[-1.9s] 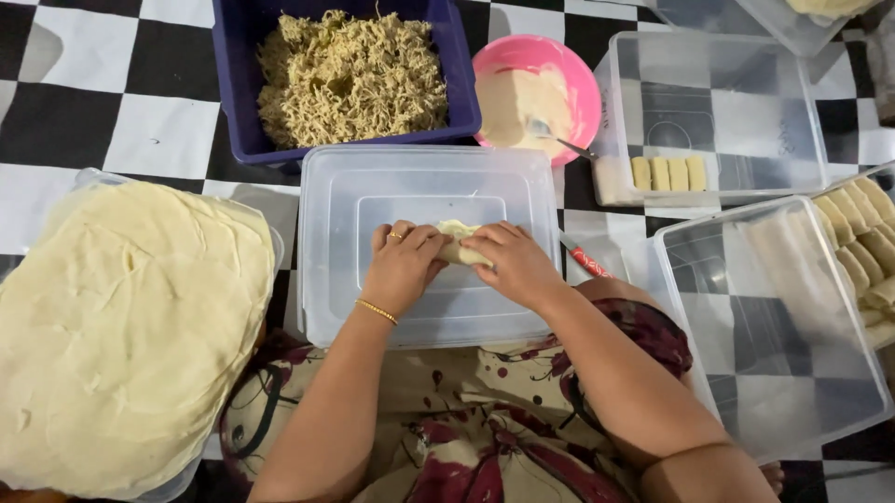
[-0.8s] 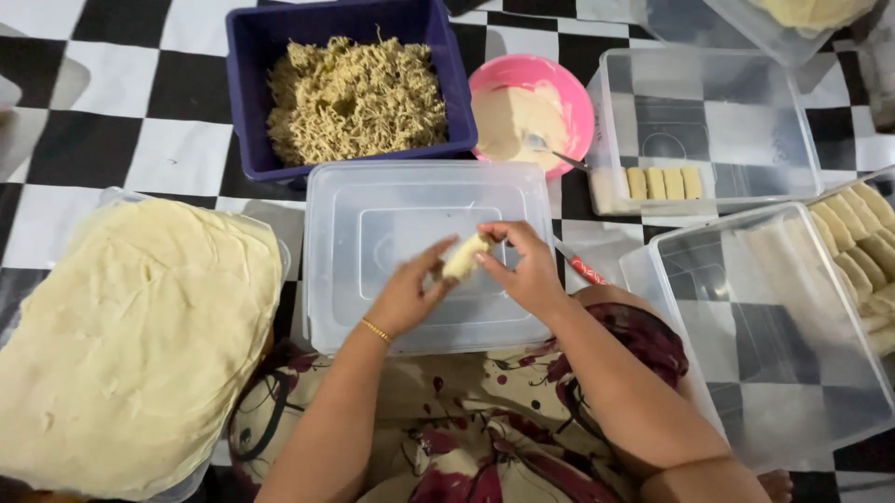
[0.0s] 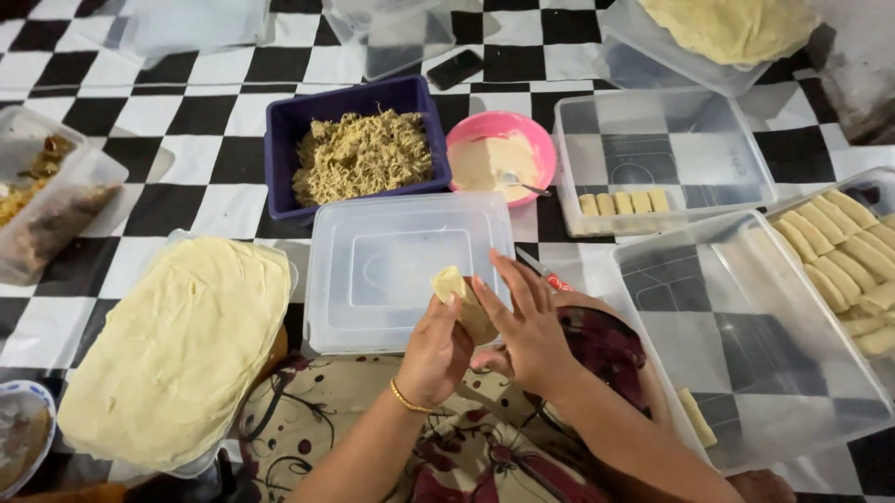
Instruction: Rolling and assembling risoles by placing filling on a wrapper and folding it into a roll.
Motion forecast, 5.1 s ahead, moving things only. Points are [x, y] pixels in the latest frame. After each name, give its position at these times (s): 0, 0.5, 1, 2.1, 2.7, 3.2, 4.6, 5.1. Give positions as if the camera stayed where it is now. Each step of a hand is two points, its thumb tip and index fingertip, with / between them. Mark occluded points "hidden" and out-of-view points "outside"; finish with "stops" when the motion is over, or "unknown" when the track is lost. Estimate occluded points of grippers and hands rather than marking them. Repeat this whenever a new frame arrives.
rolled risole: [463, 303] [496, 305] [498, 309] [494, 312] [489, 316] [482, 309] [708, 396] [696, 396]
left hand: [446, 297]/[472, 276] [502, 313]/[503, 286] [499, 331]/[506, 298] [488, 323]/[500, 293] [466, 300]/[500, 289] [425, 300]/[491, 279] [401, 333]/[408, 325] unknown
right hand: [467, 372]/[471, 275] [520, 309]/[515, 307] [516, 313]/[518, 313] [506, 322]/[514, 310] [493, 380]/[499, 278] [483, 377]/[507, 278] [707, 403]/[711, 391] [700, 404]/[700, 386]

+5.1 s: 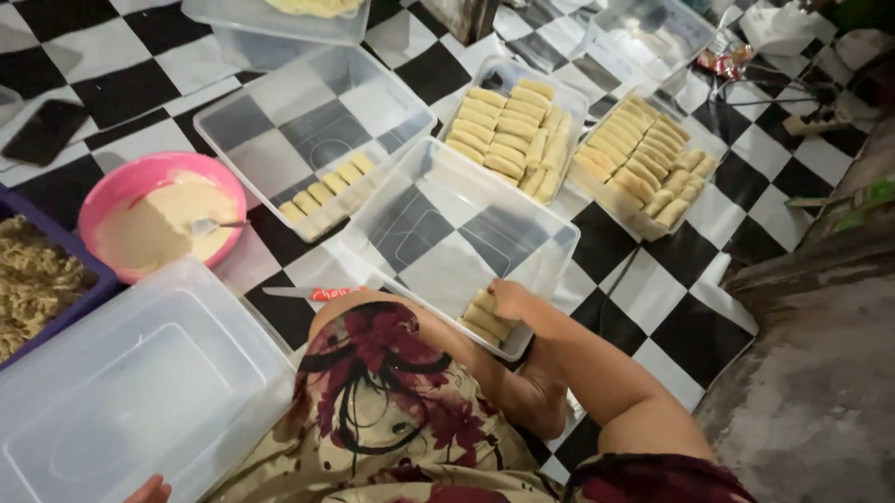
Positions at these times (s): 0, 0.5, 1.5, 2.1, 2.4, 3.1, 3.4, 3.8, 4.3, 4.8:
right hand: [497, 308]/[491, 293] [471, 280]/[468, 245] [258, 355]/[240, 335] outside outside outside outside outside outside outside

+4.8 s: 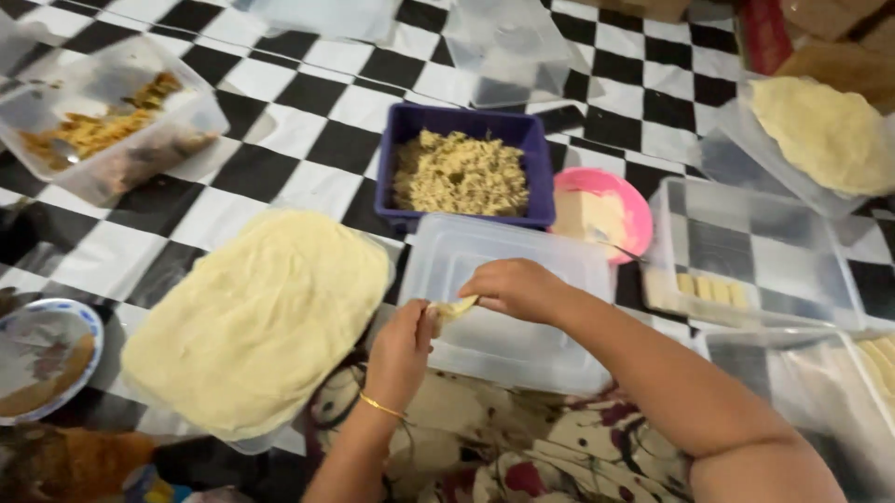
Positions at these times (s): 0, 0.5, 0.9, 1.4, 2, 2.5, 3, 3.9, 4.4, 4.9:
pale yellow risole wrapper: [452, 310] [565, 351] [562, 325] [538, 303] stops
pinch of shredded filling: hidden hidden hidden hidden hidden hidden [511, 172] [541, 322] stops
left hand: [434, 313]/[434, 312] [553, 314]/[549, 333] [565, 285]/[551, 289] [533, 347]/[527, 342] [522, 375]/[515, 336] [500, 248]/[501, 229] [501, 242]/[499, 227] [520, 281]/[516, 273] [526, 308]/[521, 295] [534, 311]/[522, 301]
right hand: [481, 302]/[470, 295] [624, 329]/[619, 341] [626, 297]/[626, 300] [582, 353]/[587, 349] [584, 373]/[584, 363] [540, 192]/[537, 181] [508, 170]/[509, 161] [537, 309]/[539, 298] [538, 327]/[540, 299] [543, 325]/[538, 297]

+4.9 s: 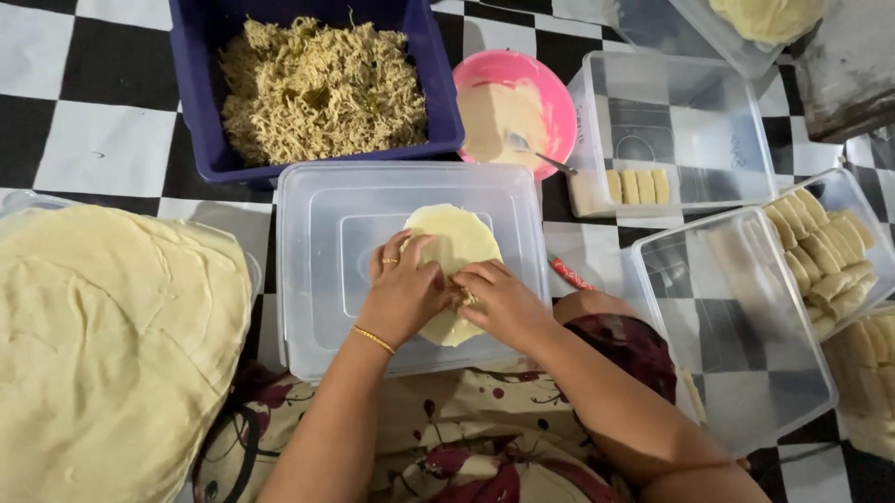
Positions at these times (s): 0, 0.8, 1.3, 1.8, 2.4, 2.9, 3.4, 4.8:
clear plastic container with five risoles: [668, 134] [668, 134] [661, 158] [669, 174] [652, 210] stops
left hand: [452, 295]/[434, 284] [450, 294]/[443, 274] [440, 269]/[437, 248] [438, 266]/[435, 247] [424, 274]/[417, 259] [389, 303]/[386, 294] [376, 328]/[375, 321] [446, 323]/[440, 306]
right hand: [465, 312]/[453, 280] [507, 268]/[494, 264] [608, 209]/[617, 218] [654, 262]/[655, 273] [653, 317]/[659, 321] [646, 290]/[660, 260] [514, 315]/[516, 288] [466, 322]/[458, 298]

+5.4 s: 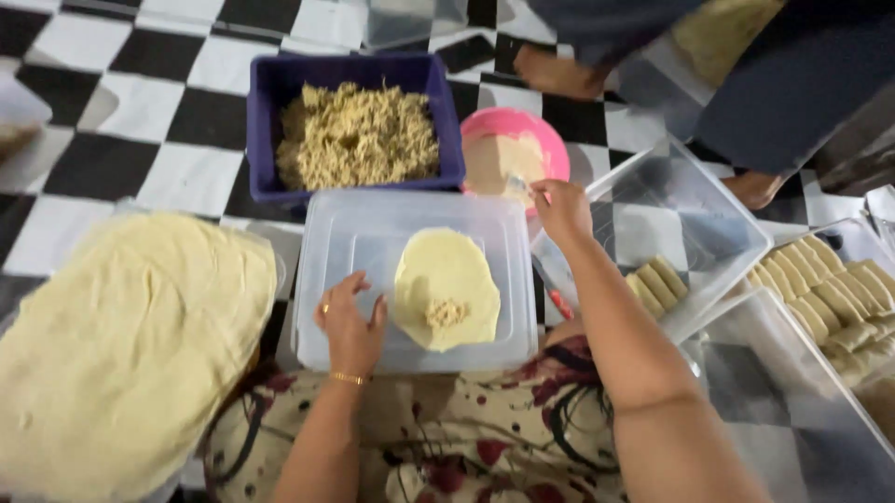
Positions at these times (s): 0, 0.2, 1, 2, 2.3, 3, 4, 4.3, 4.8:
metal spoon: [526, 189] [523, 189] [499, 178] [506, 215] [480, 302] [517, 190] [526, 192] stops
left hand: [385, 304]/[370, 278] [382, 304]/[364, 278] [383, 299]/[369, 275] [380, 295]/[367, 275] [377, 296]/[364, 276] [392, 316]/[389, 304] [405, 312]/[401, 307] [400, 307]/[396, 294] [412, 313]/[406, 308]
right hand: [535, 201]/[532, 194] [529, 199]/[545, 199] [519, 180]/[519, 183] [541, 237]/[541, 237] [520, 318]/[514, 313] [532, 190]/[545, 192] [469, 305]/[470, 300] [460, 298]/[460, 294] [443, 290]/[447, 290]

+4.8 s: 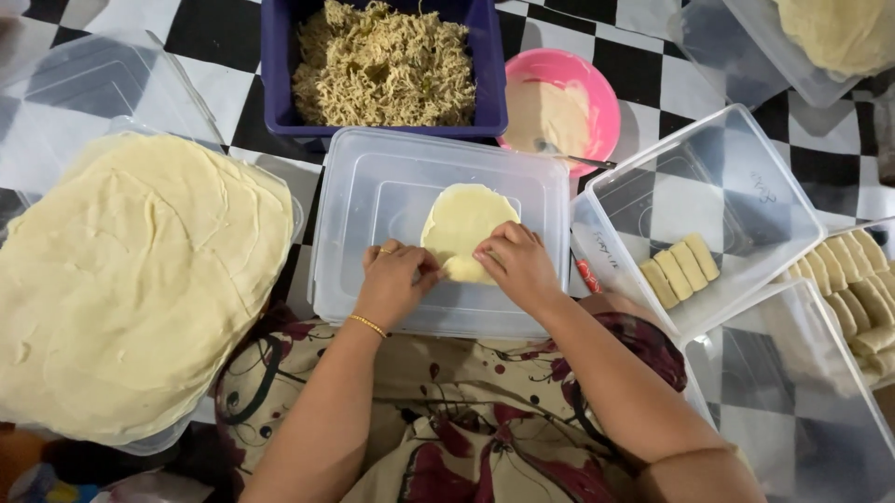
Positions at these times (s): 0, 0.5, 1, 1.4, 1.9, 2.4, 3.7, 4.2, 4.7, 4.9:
pale yellow risole wrapper: [468, 235] [471, 234] [472, 238] [490, 240] [480, 235] [480, 234] [486, 204] [488, 213] [496, 198] [507, 207]
left hand: [440, 277]/[433, 271] [425, 269]/[422, 257] [426, 273]/[426, 267] [462, 286]/[467, 273] [462, 292]/[465, 256] [464, 281]/[464, 262] [475, 224]/[474, 210] [470, 222]/[468, 205] [474, 210]/[474, 189] [489, 231]/[497, 206]
right hand: [477, 256]/[481, 256] [463, 281]/[460, 263] [514, 278]/[506, 260] [533, 282]/[533, 283] [487, 279]/[486, 270] [483, 286]/[484, 254] [504, 232]/[496, 209] [516, 224]/[506, 209] [516, 212]/[509, 183] [521, 204]/[525, 179]

